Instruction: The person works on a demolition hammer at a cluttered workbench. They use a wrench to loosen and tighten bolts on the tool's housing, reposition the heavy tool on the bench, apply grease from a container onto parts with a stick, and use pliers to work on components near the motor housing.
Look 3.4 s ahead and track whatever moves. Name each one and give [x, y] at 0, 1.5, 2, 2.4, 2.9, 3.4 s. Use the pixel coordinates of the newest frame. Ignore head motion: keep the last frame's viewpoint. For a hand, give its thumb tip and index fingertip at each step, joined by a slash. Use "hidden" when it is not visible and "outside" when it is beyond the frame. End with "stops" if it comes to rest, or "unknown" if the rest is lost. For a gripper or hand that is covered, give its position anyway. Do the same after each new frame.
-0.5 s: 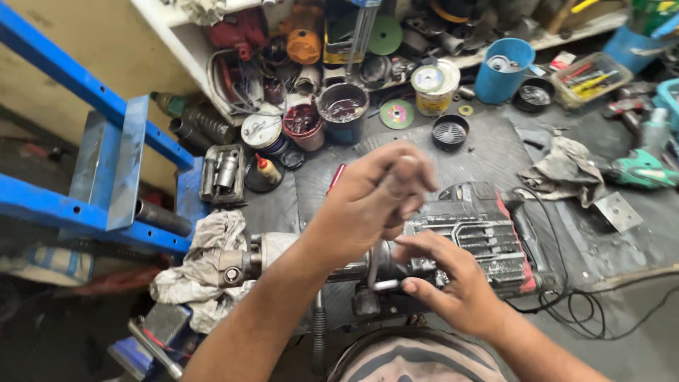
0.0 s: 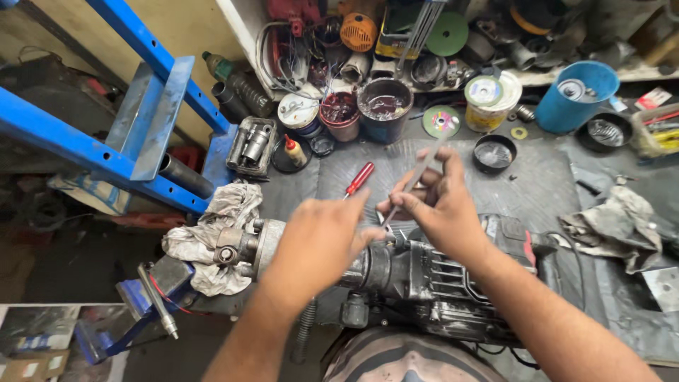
long steel L-shaped hex wrench: [410, 186] [398, 180] [368, 283] [396, 169] [381, 203] [378, 197]
left hand: [388, 233]/[370, 185] [377, 259]/[376, 247] [351, 268]/[371, 259] [371, 243]/[366, 215] [366, 252]/[377, 239] [375, 252]/[380, 239]
right hand: [400, 198]/[418, 163] [403, 148]/[396, 150] [388, 361]/[360, 342] [399, 152]/[394, 142] [381, 173]/[376, 180] [376, 167]/[370, 167]

